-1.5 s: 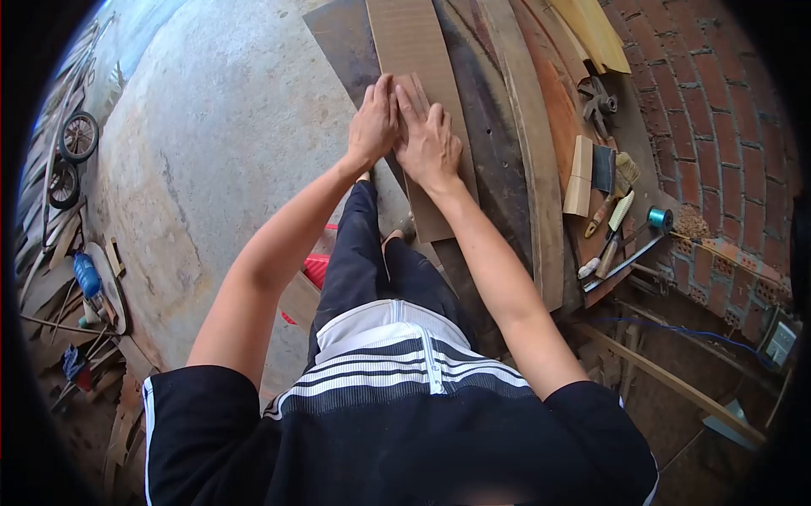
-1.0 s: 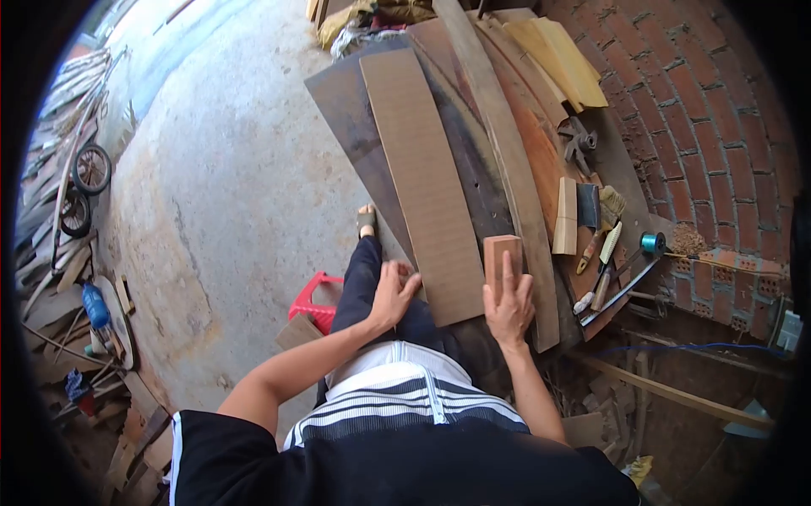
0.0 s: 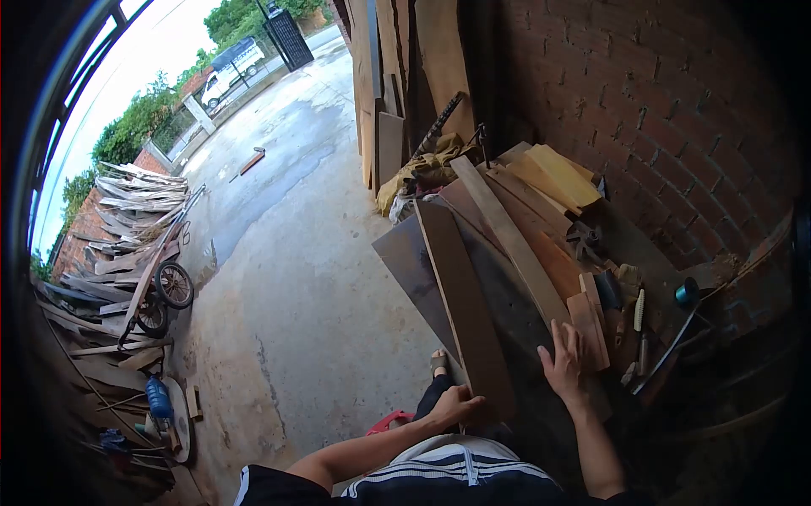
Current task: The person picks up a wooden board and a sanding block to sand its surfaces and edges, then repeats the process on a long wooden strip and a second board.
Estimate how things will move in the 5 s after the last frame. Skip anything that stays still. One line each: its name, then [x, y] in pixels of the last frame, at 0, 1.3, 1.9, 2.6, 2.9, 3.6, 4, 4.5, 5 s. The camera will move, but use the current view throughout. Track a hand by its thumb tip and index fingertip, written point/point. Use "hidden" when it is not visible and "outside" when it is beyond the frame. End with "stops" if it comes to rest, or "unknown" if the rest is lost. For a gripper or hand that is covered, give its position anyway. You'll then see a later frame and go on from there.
wide brown wooden board: [464, 304] [459, 306] [480, 308] [468, 311] [470, 314] [470, 309] stops
reddish wooden sanding block: [587, 329] [581, 319] [518, 393] [473, 297] [465, 291] [467, 294] [454, 189] [556, 237] [559, 248]
left hand: [483, 396]/[480, 398] [444, 351]/[465, 369] [470, 351]/[485, 361] [451, 359]/[465, 369] [450, 359]/[466, 368] [450, 360]/[466, 364] [451, 361]/[468, 367] [452, 358]/[460, 375] [479, 368]/[472, 372]
right hand: [540, 351]/[557, 320] [567, 330]/[587, 298] [507, 401]/[523, 359] [464, 298]/[474, 261] [452, 292]/[459, 254] [453, 298]/[452, 256] [442, 185]/[450, 157] [547, 243]/[551, 215] [499, 338]/[511, 316]

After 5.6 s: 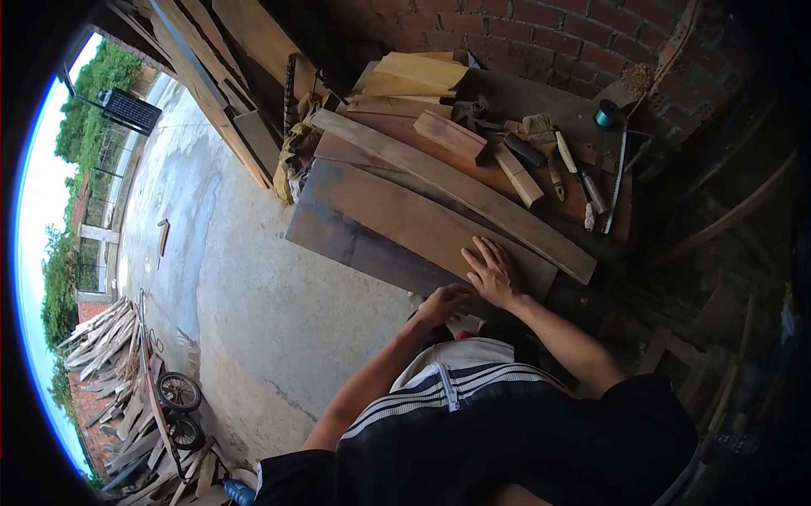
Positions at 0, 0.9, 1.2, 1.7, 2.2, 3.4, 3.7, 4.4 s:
reddish wooden sanding block: [450, 137] [450, 137] [450, 137] [450, 137] [437, 119] [519, 93] stops
long narrow wooden strip: [463, 187] [401, 191] [367, 226] [411, 243] [416, 255] [421, 262] [406, 249] [377, 231]
pale block with dark sandpaper: [520, 171] [520, 171] [520, 171] [520, 171] [520, 171] [520, 171] [518, 169] [377, 185]
left hand: [467, 297]/[471, 297] [321, 226]/[333, 227] [307, 191]/[325, 192] [318, 207]/[329, 225] [325, 218]/[333, 232] [324, 219]/[329, 236] [322, 218]/[331, 235] [306, 186]/[327, 175]
right hand: [471, 274]/[466, 249] [415, 223]/[423, 187] [397, 257]/[397, 222] [407, 213]/[417, 182] [454, 132]/[450, 104] [534, 163]/[537, 141] [527, 161]/[537, 136] [362, 194]/[381, 172]

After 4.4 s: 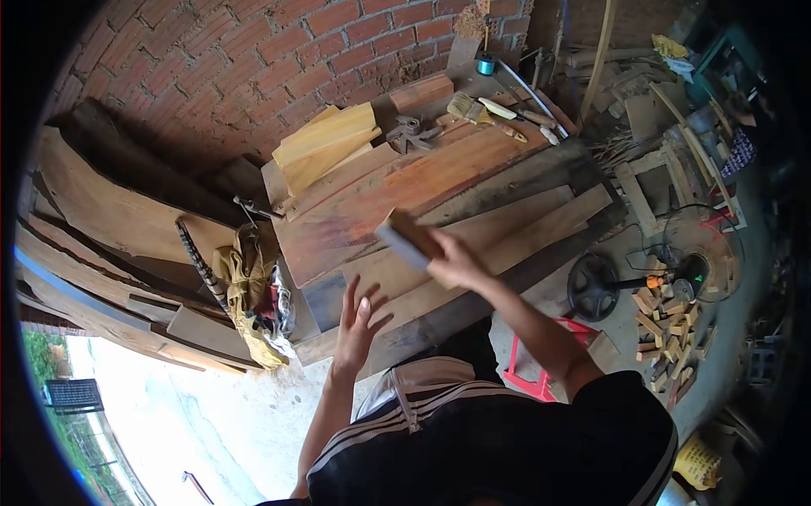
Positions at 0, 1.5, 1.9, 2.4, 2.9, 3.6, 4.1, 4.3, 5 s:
long narrow wooden strip: [466, 267] [466, 267] [466, 267] [451, 283] [449, 266] [452, 268] [475, 232] [489, 225] [488, 241]
pale block with dark sandpaper: [416, 243] [372, 308] [454, 263] [482, 248] [524, 208] [527, 208] [515, 183] [581, 175] [586, 155]
left hand: [365, 299]/[360, 277] [375, 300]/[400, 295] [367, 329]/[346, 303] [385, 339]/[363, 306] [376, 311]/[358, 280] [383, 323]/[367, 275] [377, 323]/[360, 291] [396, 323]/[379, 292] [389, 335]/[364, 302]
right hand: [418, 259]/[413, 227] [392, 334]/[380, 293] [457, 286]/[464, 251] [483, 269]/[500, 238] [518, 223]/[538, 201] [519, 228]/[541, 202] [509, 200]/[532, 178] [571, 188]/[592, 178] [586, 167]/[595, 150]

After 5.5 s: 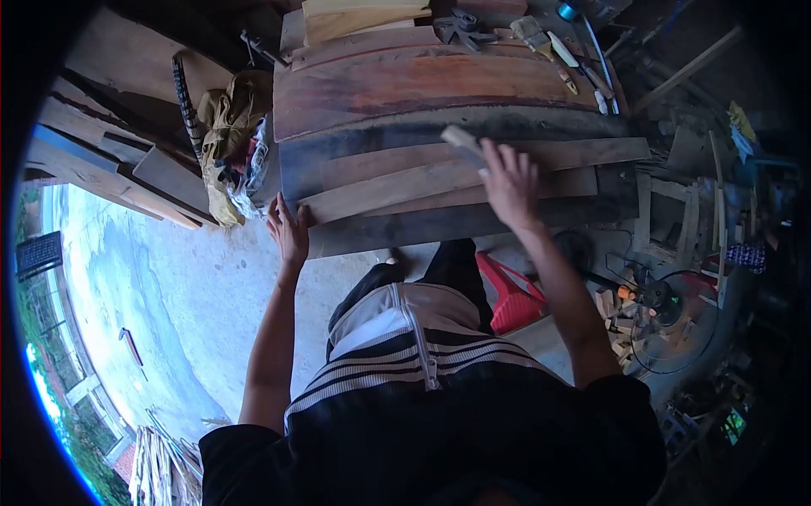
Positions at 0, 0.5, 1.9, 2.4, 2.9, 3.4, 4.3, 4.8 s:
long narrow wooden strip: [450, 176] [417, 184] [377, 203] [365, 199] [359, 198] [365, 196] [377, 191] [365, 192]
pale block with dark sandpaper: [474, 151] [333, 197] [292, 210] [285, 210] [345, 189] [383, 199] [285, 235] [394, 175]
left hand: [303, 207]/[281, 191] [311, 224]/[298, 202] [306, 236]/[301, 215] [303, 229]/[306, 220] [301, 229]/[304, 220] [308, 234]/[306, 220] [309, 237]/[311, 227] [308, 233]/[306, 221]
right hand: [485, 173]/[487, 142] [350, 208]/[334, 183] [318, 210]/[294, 196] [305, 210]/[283, 197] [367, 200]/[341, 177] [406, 212]/[378, 186] [307, 234]/[283, 220] [412, 193]/[400, 162]

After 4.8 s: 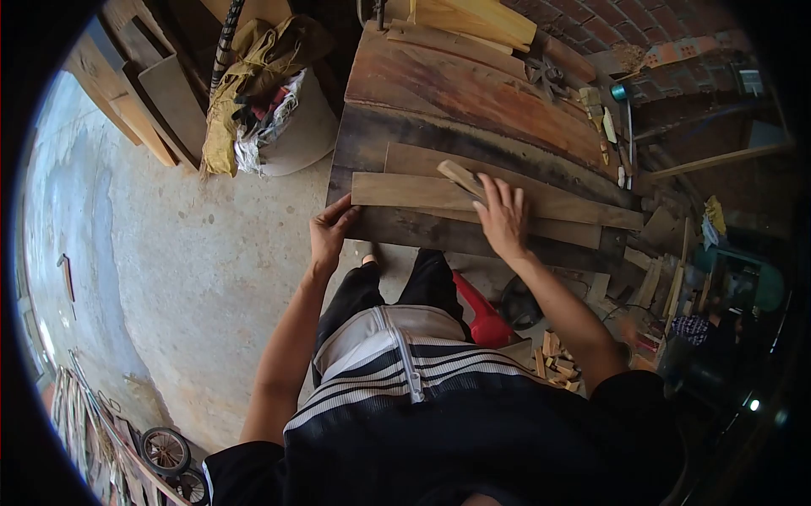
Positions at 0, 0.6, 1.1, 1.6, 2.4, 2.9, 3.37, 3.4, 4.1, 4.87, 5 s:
long narrow wooden strip: [494, 197] [503, 200] [510, 201] [507, 198] [509, 195] [526, 203] [499, 200] [500, 200] [496, 201] [507, 205] [508, 204]
pale block with dark sandpaper: [469, 183] [513, 181] [377, 186] [370, 197] [341, 189] [545, 184] [567, 190] [572, 189] [596, 189] [572, 184] [574, 190]
left hand: [356, 210]/[355, 196] [356, 209]/[353, 195] [355, 211]/[352, 196] [351, 213]/[349, 197] [357, 214]/[358, 201] [437, 210]/[446, 171] [367, 213]/[373, 172] [367, 213]/[373, 171] [393, 214]/[381, 169] [435, 216]/[440, 173] [435, 214]/[441, 172]
right hand: [477, 205]/[483, 175] [512, 201]/[519, 172] [390, 197]/[378, 172] [383, 210]/[372, 185] [354, 196]/[345, 173] [537, 203]/[557, 189] [558, 209]/[575, 191] [567, 209]/[583, 192] [584, 203]/[601, 190] [570, 207]/[588, 192] [572, 215]/[589, 197]

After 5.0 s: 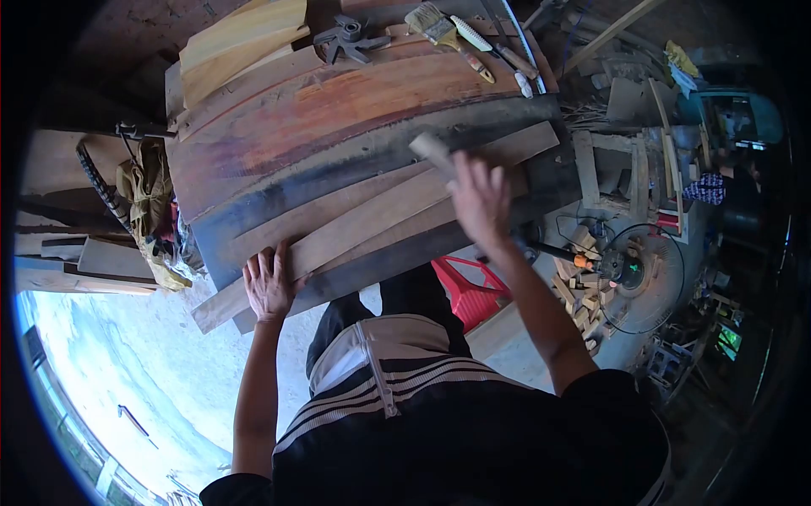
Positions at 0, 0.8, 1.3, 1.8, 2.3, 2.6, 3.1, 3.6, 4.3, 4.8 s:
pale block with dark sandpaper: [438, 157] [548, 108] [430, 201] [410, 207] [536, 127] [434, 182] [506, 137] [409, 204] [516, 121] [562, 131]
left hand: [306, 274]/[281, 238] [306, 274]/[279, 240] [306, 274]/[278, 241] [306, 274]/[279, 241] [305, 273]/[278, 241] [304, 273]/[278, 241] [306, 272]/[280, 240] [305, 277]/[278, 239] [293, 282]/[267, 251] [211, 298]/[181, 300]
right hand: [453, 187]/[462, 155] [550, 127]/[563, 109] [441, 206]/[422, 191] [420, 208]/[398, 197] [548, 136]/[533, 111] [456, 167]/[430, 159] [522, 150]/[515, 122] [427, 208]/[410, 186] [519, 143]/[532, 121] [565, 123]/[560, 123]

